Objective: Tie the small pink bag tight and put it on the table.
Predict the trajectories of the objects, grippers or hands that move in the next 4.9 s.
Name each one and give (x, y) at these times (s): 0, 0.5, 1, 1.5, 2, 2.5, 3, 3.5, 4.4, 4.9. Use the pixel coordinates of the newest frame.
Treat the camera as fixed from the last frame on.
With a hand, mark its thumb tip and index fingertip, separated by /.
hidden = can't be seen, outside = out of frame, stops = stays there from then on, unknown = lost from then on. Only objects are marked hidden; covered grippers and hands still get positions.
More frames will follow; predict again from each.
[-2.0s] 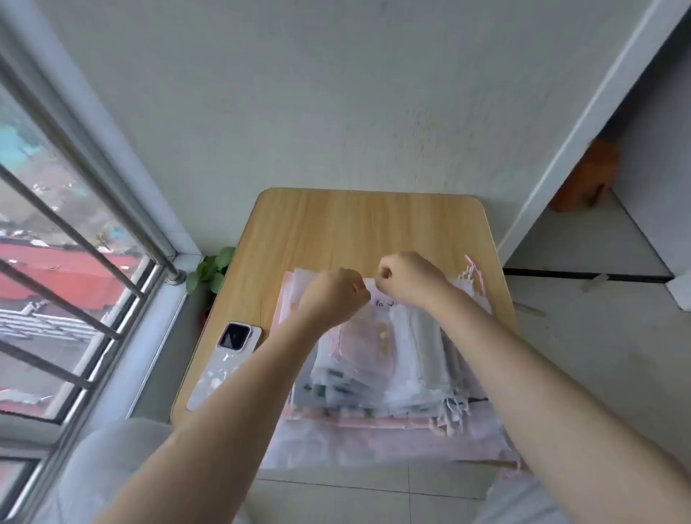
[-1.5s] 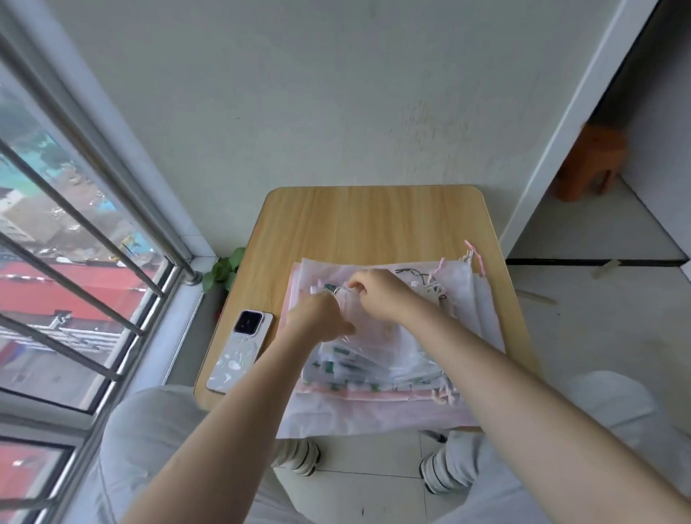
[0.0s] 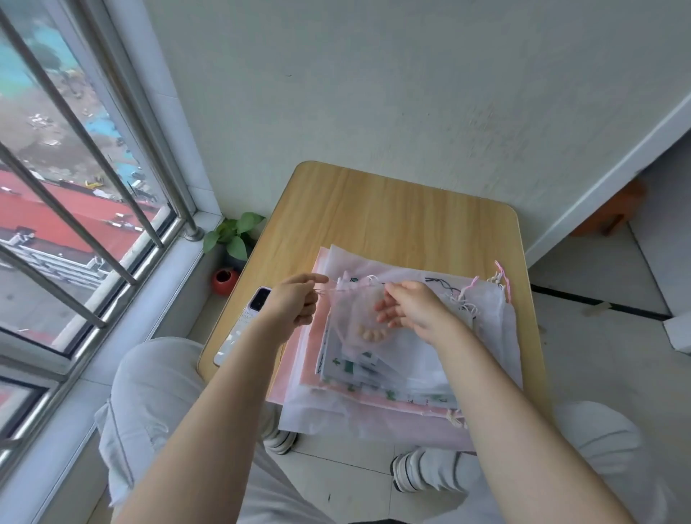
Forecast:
small pink drawstring bag with beads: (360, 316) (361, 310) (369, 334) (370, 347) (372, 334) (368, 332) (372, 343) (379, 342) (389, 334) (390, 333)
left hand: (307, 289)/(324, 286) (302, 284)/(307, 275) (289, 289)/(299, 276) (311, 253)/(314, 239) (374, 290)/(370, 300) (346, 278)/(350, 282) (371, 293)/(379, 301) (379, 283)/(380, 302) (367, 282)/(374, 285) (375, 298)/(373, 291)
right hand: (388, 286)/(384, 295) (399, 278)/(401, 279) (409, 285)/(416, 282) (356, 318)/(375, 323) (364, 304)/(378, 311) (370, 322)/(372, 309) (373, 272)/(378, 282) (375, 262)/(375, 278) (381, 286)/(380, 293) (391, 284)/(384, 286)

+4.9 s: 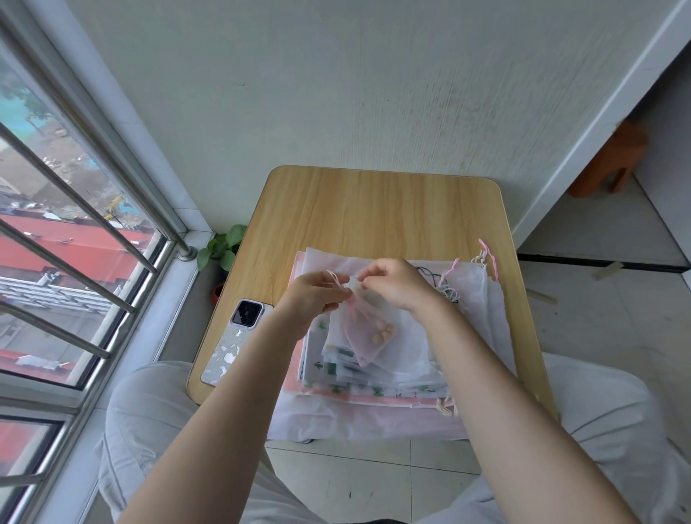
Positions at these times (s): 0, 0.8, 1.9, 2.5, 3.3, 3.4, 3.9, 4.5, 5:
small pink drawstring bag with beads: (368, 330) (347, 333) (349, 336) (350, 342) (351, 335) (351, 335) (353, 340) (349, 348) (353, 345)
left hand: (349, 296)/(347, 289) (344, 287)/(343, 284) (354, 296)/(359, 294) (349, 299)/(352, 290) (324, 280)/(325, 272) (324, 283)/(327, 275) (330, 284)/(341, 280) (344, 297)/(360, 297) (352, 282)/(358, 299)
right hand: (364, 280)/(358, 283) (348, 293)/(349, 292) (350, 286)/(354, 286) (358, 302)/(353, 288) (361, 305)/(341, 303) (357, 313)/(347, 315) (357, 309)/(356, 305) (365, 253)/(366, 261) (366, 281)/(346, 273)

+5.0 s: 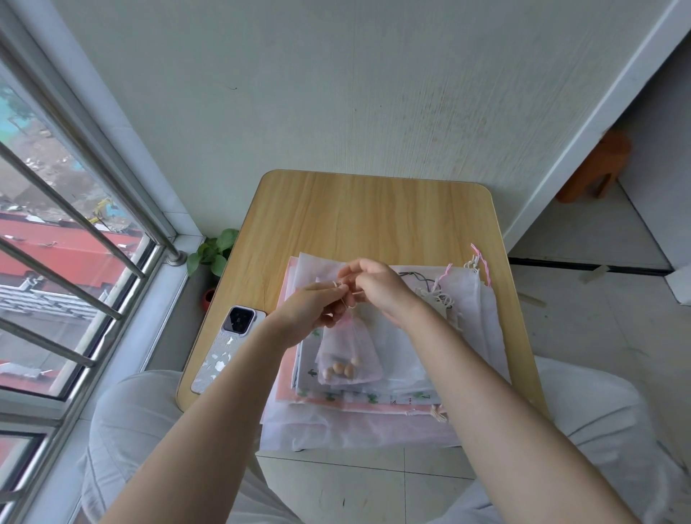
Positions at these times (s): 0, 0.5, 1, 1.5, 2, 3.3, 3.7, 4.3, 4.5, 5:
small pink drawstring bag with beads: (348, 352) (349, 348) (351, 347) (356, 346) (353, 341) (335, 343) stops
left hand: (346, 289)/(352, 306) (336, 284)/(344, 291) (331, 283)/(344, 290) (347, 305)/(346, 296) (340, 295)/(342, 289) (333, 288)/(335, 291) (322, 284)/(330, 291) (304, 290)/(317, 296) (294, 292)/(306, 298) (269, 283)/(273, 284)
right hand: (360, 287)/(340, 279) (365, 289)/(351, 297) (353, 296)/(353, 312) (359, 291)/(355, 299) (345, 299)/(348, 298) (355, 289)/(351, 294) (347, 281)/(348, 288) (358, 286)/(370, 290) (357, 289)/(364, 292) (330, 305)/(337, 313)

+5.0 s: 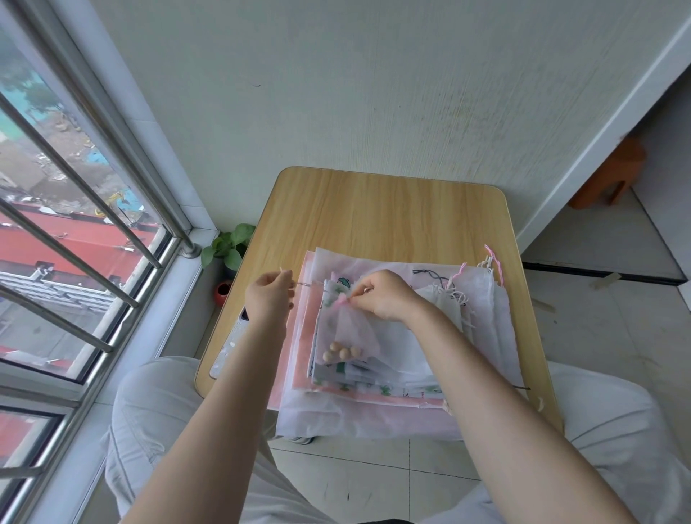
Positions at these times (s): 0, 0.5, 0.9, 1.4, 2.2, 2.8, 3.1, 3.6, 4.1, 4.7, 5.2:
small pink drawstring bag with beads: (348, 334) (349, 305) (346, 286) (341, 284) (338, 282) (336, 282) (334, 284) (342, 281) stops
left hand: (288, 274)/(291, 276) (334, 264)/(335, 275) (330, 287)/(329, 301) (346, 288)/(346, 296) (336, 293)/(347, 304) (335, 301)/(345, 313) (343, 299)/(346, 314) (338, 297)/(338, 293) (338, 290)/(335, 286) (349, 291)/(345, 298) (337, 290)/(335, 289)
right hand: (347, 298)/(353, 306) (359, 262)/(355, 267) (356, 294)/(356, 302) (347, 299)/(361, 308) (348, 299)/(345, 295) (347, 301)/(344, 301) (353, 295)/(351, 301) (349, 298)/(355, 286) (355, 294)/(357, 290) (350, 289)/(350, 289) (350, 290)/(347, 293)

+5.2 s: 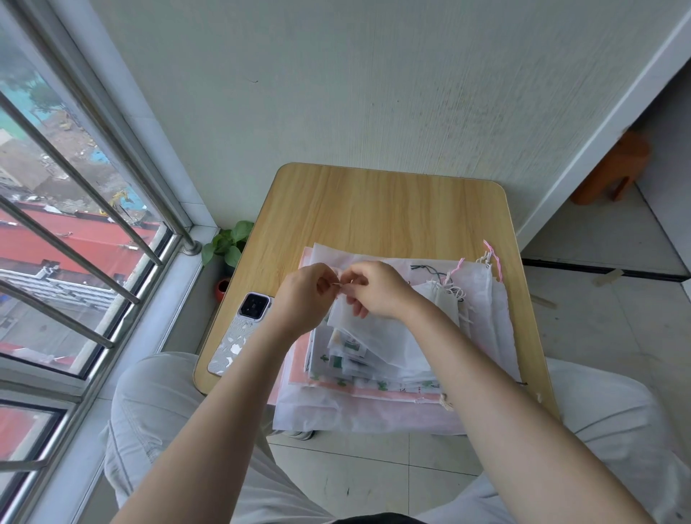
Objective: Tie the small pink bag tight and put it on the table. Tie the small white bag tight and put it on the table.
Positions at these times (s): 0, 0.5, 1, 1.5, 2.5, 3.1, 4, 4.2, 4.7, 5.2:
small pink drawstring bag with beads: (337, 276) (337, 276) (335, 277) (352, 262) (362, 176) stops
small white drawstring bag with brown contents: (378, 324) (378, 324) (378, 324) (378, 324) (378, 320) (371, 320) (351, 338) (350, 337) (352, 341) (356, 338)
left hand: (334, 285)/(332, 285) (334, 288)/(339, 281) (314, 285)/(316, 288) (351, 250)/(348, 254) (372, 281)/(378, 275) (334, 284)/(328, 284) (325, 253)/(330, 261) (301, 246)/(313, 249) (278, 263)/(280, 250) (286, 256)/(295, 261)
right hand: (346, 285)/(343, 289) (344, 287)/(342, 291) (364, 280)/(360, 275) (364, 220)/(356, 216) (398, 273)/(406, 275) (411, 262)/(400, 264) (340, 280)/(340, 278) (337, 278)/(354, 278) (383, 252)/(391, 259) (409, 232)/(414, 243)

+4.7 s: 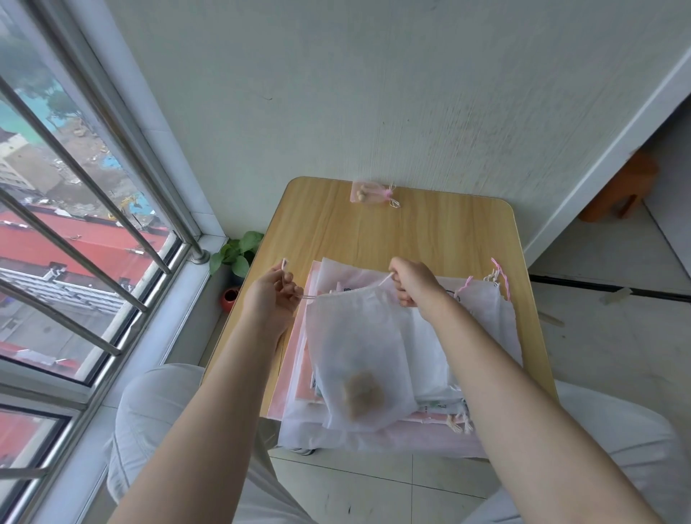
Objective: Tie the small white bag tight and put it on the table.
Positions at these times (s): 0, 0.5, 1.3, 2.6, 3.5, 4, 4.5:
small white drawstring bag with brown contents: (360, 358) (364, 355) (370, 359) (378, 376) (371, 365) stops
left hand: (287, 277)/(289, 265) (295, 271)/(304, 275) (335, 292)/(305, 303) (377, 286)/(387, 300) (362, 295)/(363, 287) stops
right hand: (391, 268)/(400, 276) (417, 250)/(423, 261) (394, 287)/(397, 300) (361, 254)/(359, 264) (359, 291)/(366, 302) (355, 298)/(352, 288) (358, 305)/(353, 293)

